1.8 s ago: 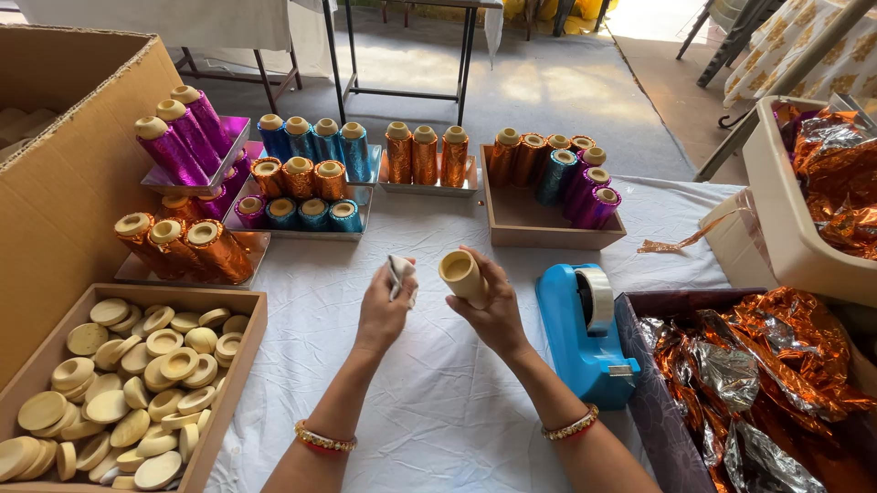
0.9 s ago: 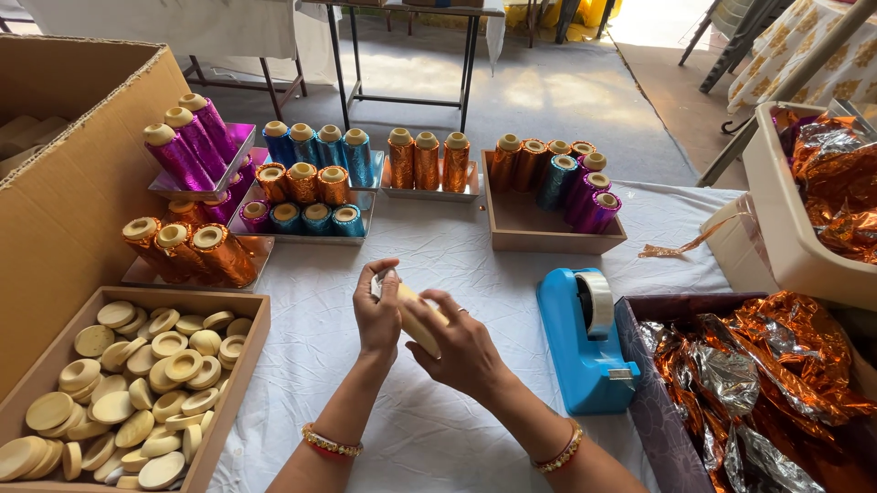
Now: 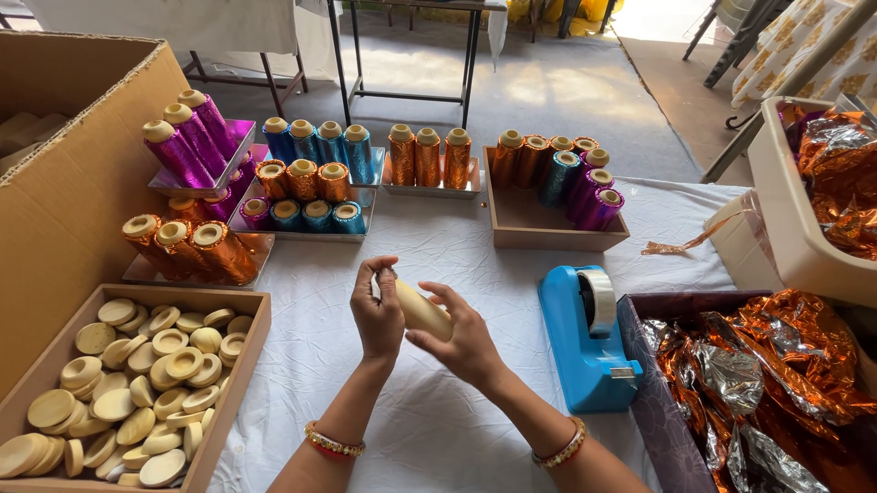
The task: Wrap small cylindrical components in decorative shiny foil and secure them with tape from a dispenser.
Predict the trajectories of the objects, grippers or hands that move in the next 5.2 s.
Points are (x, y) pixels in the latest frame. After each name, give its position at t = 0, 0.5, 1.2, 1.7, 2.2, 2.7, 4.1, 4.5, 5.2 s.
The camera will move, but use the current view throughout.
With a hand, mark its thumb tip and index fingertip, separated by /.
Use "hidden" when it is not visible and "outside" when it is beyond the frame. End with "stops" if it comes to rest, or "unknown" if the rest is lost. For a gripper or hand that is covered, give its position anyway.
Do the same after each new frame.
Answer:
hollow wooden cylinder: (422, 311) (418, 317) (424, 317) (420, 317) (452, 284) (461, 276) (475, 280) stops
small white cloth: (381, 283) (381, 284) (381, 284) (383, 286) (367, 276) (363, 317) (363, 317) (363, 317) hidden
crumpled orange foil: hidden hidden hidden hidden hidden hidden outside (862, 197) outside
left hand: (386, 268)/(398, 263) (388, 268)/(399, 263) (388, 271)/(399, 266) (392, 269)/(402, 265) (343, 250)/(353, 244) (411, 274)/(405, 241) (397, 292)/(398, 277) (371, 306)/(370, 295) unknown
right hand: (407, 335)/(420, 285) (410, 343)/(408, 294) (417, 330)/(417, 297) (410, 343)/(414, 288) (445, 301)/(461, 257) (445, 302)/(462, 267) outside (816, 183)/(815, 134) outside

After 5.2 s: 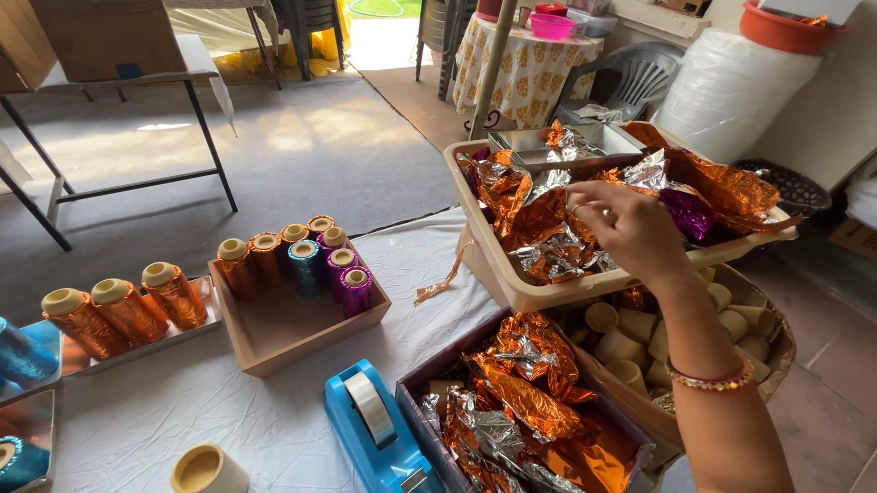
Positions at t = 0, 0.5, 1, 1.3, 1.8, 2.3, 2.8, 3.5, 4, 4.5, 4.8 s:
cream plastic tub of foil: (610, 216) (610, 216) (610, 216) (610, 216) (610, 216) (594, 224) (583, 220) (640, 241) (618, 244) stops
large orange and silver foil sheet: (719, 189) (719, 189) (719, 189) (719, 189) (687, 170) (680, 208) (680, 208) (680, 208) (723, 275) (724, 301) (733, 309)
crumpled magenta foil: (685, 214) (685, 214) (668, 214) (671, 211) (684, 172) hidden hidden outside stops
crumpled orange foil: (537, 216) (518, 213) (512, 214) (495, 205) (501, 197) (530, 168) stops
right hand: (568, 219)/(561, 196) (592, 255)/(574, 231) (661, 222)/(649, 205) (671, 218)/(698, 168) (660, 191)/(661, 170) (599, 264)/(603, 249) (696, 274)/(684, 265) (648, 335)/(678, 328) (741, 295)/(751, 260) (731, 333)/(698, 317) (733, 240)/(722, 216)

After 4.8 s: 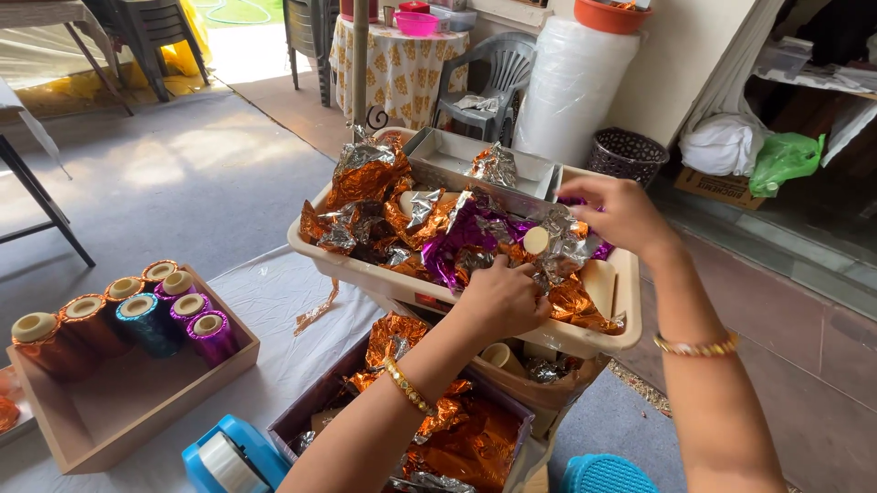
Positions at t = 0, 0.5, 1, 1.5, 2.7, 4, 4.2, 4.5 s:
shallow silver tray: (485, 167) (477, 168) (514, 179) (525, 184) stops
large orange and silver foil sheet: (573, 274) (573, 274) (573, 274) (520, 272) (544, 257) (548, 229) stops
crumpled orange foil: (367, 178) (367, 178) (367, 178) (367, 178) (367, 178) (374, 165) (374, 158) (375, 157)
left hand: (546, 301)/(528, 306) (541, 299)/(524, 304) (543, 297)/(534, 287) (486, 251)/(498, 239) (470, 217)/(476, 203) (442, 188)/(445, 186) (424, 210)/(440, 194) (411, 252)/(415, 206)
right hand: (570, 214)/(558, 193) (527, 194)/(536, 188) (570, 202)/(573, 198) (517, 290)/(501, 263) (491, 267)/(505, 196) (468, 249)/(480, 185) (457, 259)/(434, 227) (468, 232)/(464, 214)

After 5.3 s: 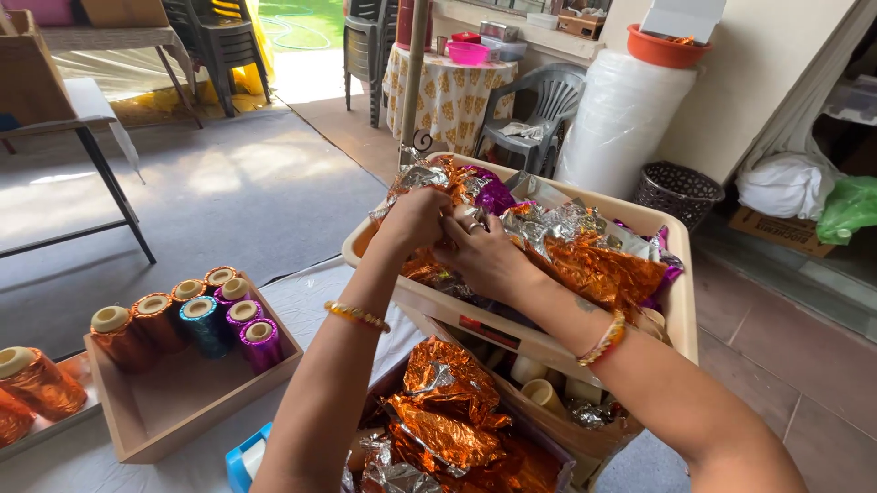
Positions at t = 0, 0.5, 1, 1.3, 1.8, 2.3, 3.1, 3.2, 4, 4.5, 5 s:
cream plastic tub of foil: (523, 263) (531, 266) (542, 265) (524, 251) (502, 259) stops
large orange and silver foil sheet: (596, 260) (596, 260) (639, 238) (631, 224) (607, 194) (642, 226) (642, 226) (642, 226) hidden hidden hidden
crumpled orange foil: (432, 185) (372, 248) (372, 248) (372, 248) (372, 248) (411, 255) (445, 235) (443, 234) (458, 218) (458, 203) (463, 211)
purple foil sheet: hidden hidden hidden hidden hidden hidden (414, 284) (414, 284) (429, 286) (428, 277) (426, 270)
left hand: (443, 222)/(448, 211) (389, 296)/(388, 279) (439, 331)/(423, 321) (507, 364)/(499, 355) (452, 309)/(459, 306) (420, 247)/(422, 233) (428, 247)/(427, 239) (439, 239)/(436, 226) (419, 252)/(421, 249) (439, 229)/(442, 220) (407, 231)/(396, 228)
right hand: (461, 265)/(436, 253) (493, 286)/(470, 283) (580, 286)/(567, 285) (605, 296)/(616, 279) (589, 276)/(590, 271) (459, 304)/(423, 271) (480, 250)/(454, 242) (462, 261)/(441, 260) (486, 258)/(464, 248) (467, 275)/(458, 275) (501, 255)/(479, 253)

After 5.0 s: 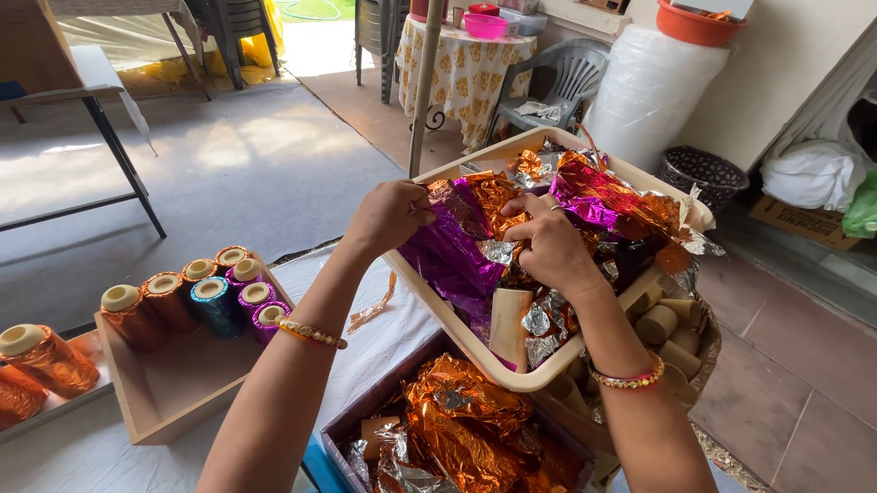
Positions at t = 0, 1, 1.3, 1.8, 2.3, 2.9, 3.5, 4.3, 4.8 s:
crumpled orange foil: (491, 199) (473, 190) stops
purple foil sheet: (452, 260) (448, 242) (447, 256) (448, 260) (447, 243) (443, 237) stops
blue foil sheet: hidden hidden hidden hidden hidden hidden (424, 248) outside outside
left hand: (431, 218)/(419, 214) (425, 283)/(428, 277) (442, 227)/(455, 225) (460, 221)/(460, 208) (436, 264)/(442, 260) (439, 275)/(443, 272) (402, 194)/(401, 198) outside outside
right hand: (530, 247)/(507, 243) (500, 262)/(487, 268) (501, 254)/(493, 260) (496, 259)/(480, 261) (508, 265)/(476, 246) (508, 267)/(477, 249) (503, 270)/(472, 254) (500, 274)/(469, 270) (503, 266)/(471, 264)

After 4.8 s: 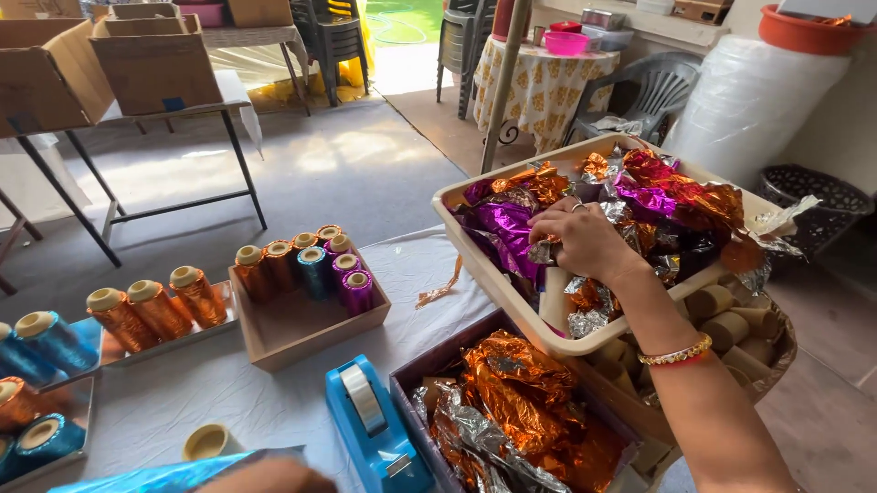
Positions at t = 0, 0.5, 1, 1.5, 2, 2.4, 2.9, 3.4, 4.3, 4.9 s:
crumpled orange foil: (534, 186) (534, 186) (534, 186) (532, 203) (532, 203) (533, 200) (534, 198) (545, 191) (556, 185) (556, 185)
purple foil sheet: (507, 230) (507, 230) (497, 218) (481, 219) (476, 209) (475, 205) (473, 210) (490, 211) (499, 250) (503, 223)
left hand: outside/(346, 483) (528, 260)/(550, 248) (520, 265)/(528, 258) (524, 253)/(523, 244) (526, 242)/(521, 238) (528, 235)/(528, 227) (519, 248)/(521, 240) (510, 256)/(511, 254) (525, 215)/(527, 214) (516, 260)/(509, 258)
right hand: (566, 245)/(536, 242) (564, 236)/(541, 223) (572, 225)/(547, 217) (550, 245)/(560, 238) (553, 247)/(547, 250) (553, 249)/(560, 246) (549, 236)/(556, 233) (560, 215)/(568, 215) (541, 264)/(523, 268) (546, 249)/(540, 246)

